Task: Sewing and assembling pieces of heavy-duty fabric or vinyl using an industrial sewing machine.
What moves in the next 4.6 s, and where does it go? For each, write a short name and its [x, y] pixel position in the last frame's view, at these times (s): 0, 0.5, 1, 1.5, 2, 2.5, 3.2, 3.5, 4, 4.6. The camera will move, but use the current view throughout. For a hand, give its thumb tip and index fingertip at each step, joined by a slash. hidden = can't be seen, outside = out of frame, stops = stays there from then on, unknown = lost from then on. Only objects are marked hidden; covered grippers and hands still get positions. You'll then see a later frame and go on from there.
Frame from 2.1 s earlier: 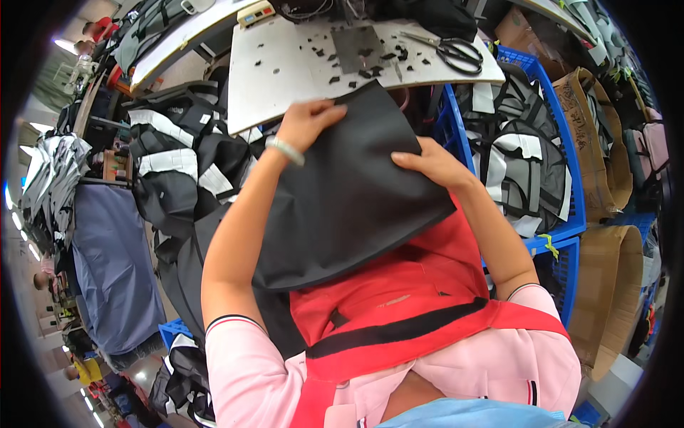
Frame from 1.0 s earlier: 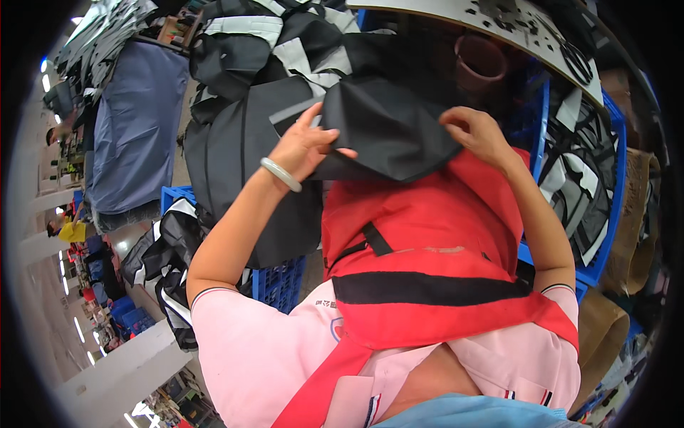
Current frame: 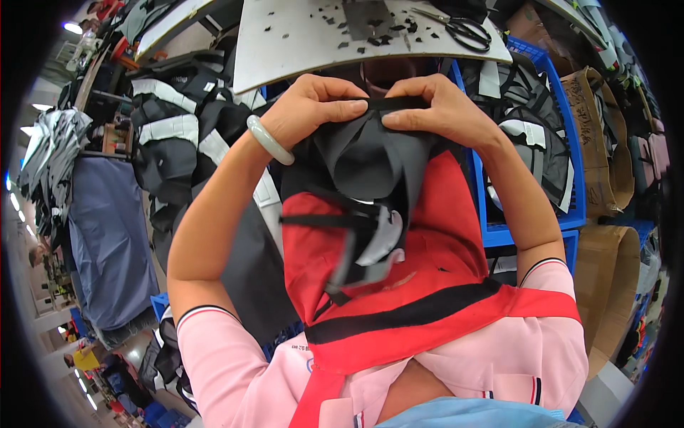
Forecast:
dark grey fabric bag panel with white strips: [374, 171] [390, 96] [386, 84] [396, 87] [519, 233] [515, 308] hidden hidden hidden hidden
left hand: [363, 113]/[369, 114] [362, 8]/[367, 14] outside/[362, 4] outside/[370, 6] [412, 105]/[417, 102] [382, 196]/[388, 193] [339, 200]/[343, 195] [308, 181]/[311, 175] [316, 165]/[319, 162] [310, 164]/[312, 159]
right hand: [391, 121]/[388, 118] [387, 18]/[380, 19] [379, 3]/[376, 6] [408, 3]/[388, 8] [576, 232]/[574, 226] [464, 300]/[465, 300] outside outside/[411, 423] [349, 140]/[341, 129] [341, 121]/[345, 127]

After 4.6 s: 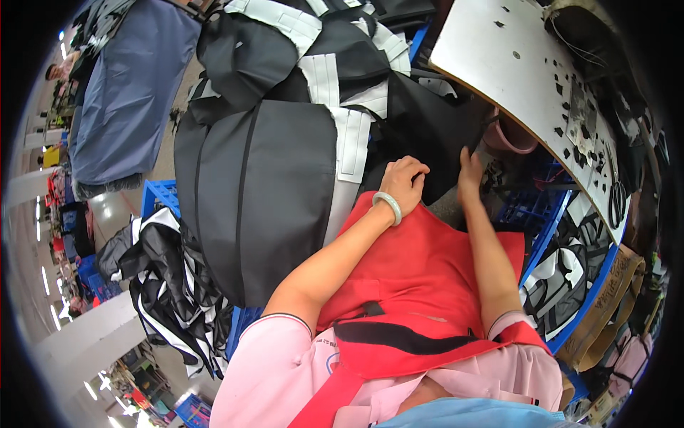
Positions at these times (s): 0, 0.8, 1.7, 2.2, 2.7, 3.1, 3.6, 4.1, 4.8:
dark grey fabric bag panel with white strips: [262, 193] [262, 193] [280, 225] [358, 276] [369, 305] [480, 329] [489, 314] [499, 338] [505, 328]
left hand: [421, 176]/[426, 173] [414, 166]/[417, 160] [361, 230]/[351, 217] [447, 307]/[447, 291] [380, 311]/[376, 266] [544, 342]/[551, 311] [508, 346]/[514, 342] [510, 249]/[497, 249] [515, 262]/[506, 259]
right hand: [465, 147]/[460, 152] [455, 170]/[450, 157] [460, 164]/[466, 153] [397, 199]/[414, 198] [429, 202]/[422, 197] [490, 267]/[498, 216] [501, 247]/[504, 231] [564, 275]/[562, 263] [540, 278]/[538, 276]

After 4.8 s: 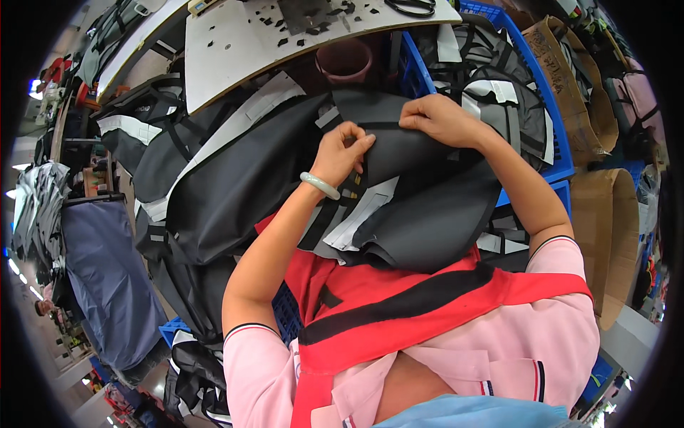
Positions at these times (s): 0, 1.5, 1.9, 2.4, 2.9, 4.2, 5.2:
dark grey fabric bag panel with white strips: [417, 187] [382, 56] [380, 58] [379, 56] [398, 143] [325, 130] [326, 54]
left hand: [372, 137]/[364, 145] outside outside [262, 11]/[242, 5] [393, 237]/[394, 203] [320, 176]/[311, 170] outside
right hand: [404, 121]/[410, 123] outside outside outside [414, 116]/[410, 112] [360, 164]/[359, 155] outside

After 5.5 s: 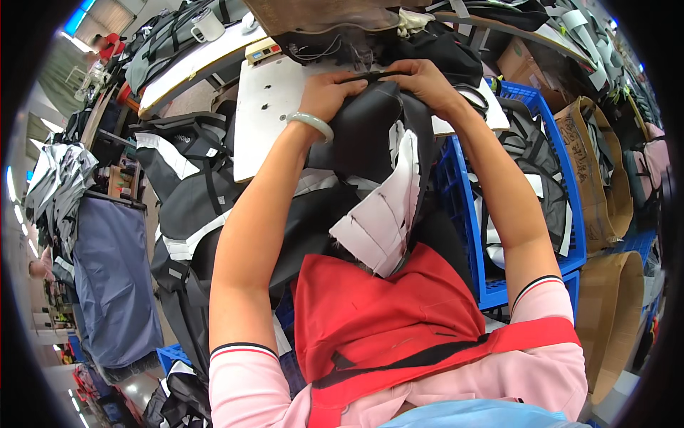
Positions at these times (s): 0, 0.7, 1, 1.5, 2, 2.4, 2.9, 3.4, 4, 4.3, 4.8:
dark grey fabric bag panel with white strips: [379, 150] [374, 182] [438, 262] [520, 230] [455, 266] [440, 282] [427, 200] [416, 176] [418, 175] [417, 180] [436, 205]
dark grey fabric bag panel with white strips: [299, 219] [299, 219] [299, 219] [254, 266] [258, 266] [260, 284] [297, 260] [308, 239] [309, 236] [305, 241] [307, 245]
left hand: [364, 83]/[363, 80] [348, 78]/[344, 74] [468, 228]/[469, 205] [349, 203]/[338, 181] [376, 201]/[371, 193] [369, 213]/[367, 203] [367, 105]/[364, 101] [360, 84]/[359, 83] [355, 75]/[357, 73] [354, 75]/[357, 72] [346, 99]/[349, 106]
right hand: [383, 81]/[383, 82] [421, 71]/[423, 55] [494, 229]/[493, 214] [653, 236]/[653, 225] [537, 215]/[533, 201] [408, 210]/[408, 204] [398, 105]/[397, 99] [389, 87]/[388, 81] [383, 70]/[382, 72] [386, 73]/[385, 74] [420, 92]/[420, 99]

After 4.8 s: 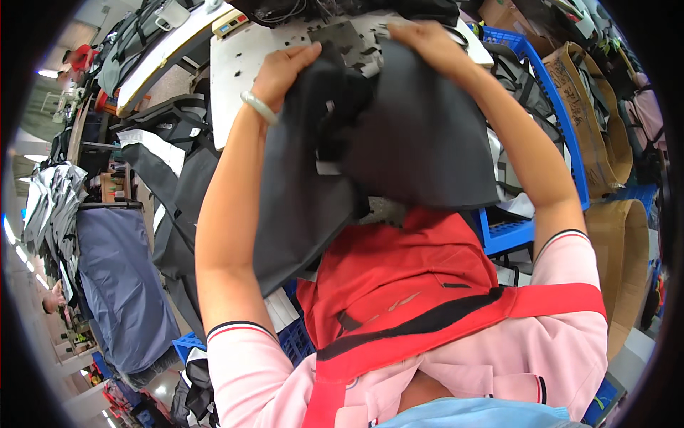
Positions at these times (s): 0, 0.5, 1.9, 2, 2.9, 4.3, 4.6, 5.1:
dark grey fabric bag panel with white strips: [422, 139] [549, 281] [513, 271] [513, 271] [513, 271] hidden hidden hidden
dark grey fabric bag panel with white strips: [294, 198] [303, 209] [349, 216] [349, 182] [348, 96] [501, 206] [480, 258] [449, 235]
left hand: [316, 49]/[321, 56] [247, 209]/[241, 207] [358, 135]/[358, 131] [348, 97]/[348, 96] [320, 29]/[328, 32] [324, 156]/[314, 133] [345, 119]/[349, 100] [413, 258]/[418, 254]
right hand: [392, 32]/[394, 41] [520, 335]/[522, 329] [383, 145]/[376, 131] [377, 107]/[373, 98] [344, 34]/[342, 31] [636, 187]/[635, 177] unknown

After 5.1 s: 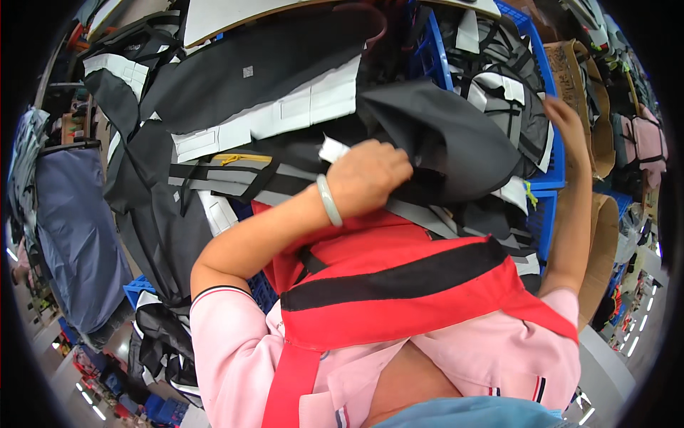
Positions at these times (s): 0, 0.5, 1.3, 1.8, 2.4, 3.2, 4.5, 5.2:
dark grey fabric bag panel with white strips: [444, 150] [441, 169] [430, 166] [463, 110] [440, 22] [439, 13] [493, 256] hidden
dark grey fabric bag panel with white strips: [262, 102] [262, 102] [262, 102] [292, 141] [313, 54] [313, 48] [309, 116] [331, 53]
left hand: [392, 180]/[399, 177] [367, 207]/[368, 202] [297, 199]/[298, 189] [361, 10]/[356, 4] outside outside [370, 178]/[382, 158] outside
right hand: [550, 111]/[543, 102] [348, 131]/[334, 109] [386, 106]/[387, 100] [400, 18]/[395, 11] outside outside [445, 145]/[433, 121] [368, 27]/[354, 32]

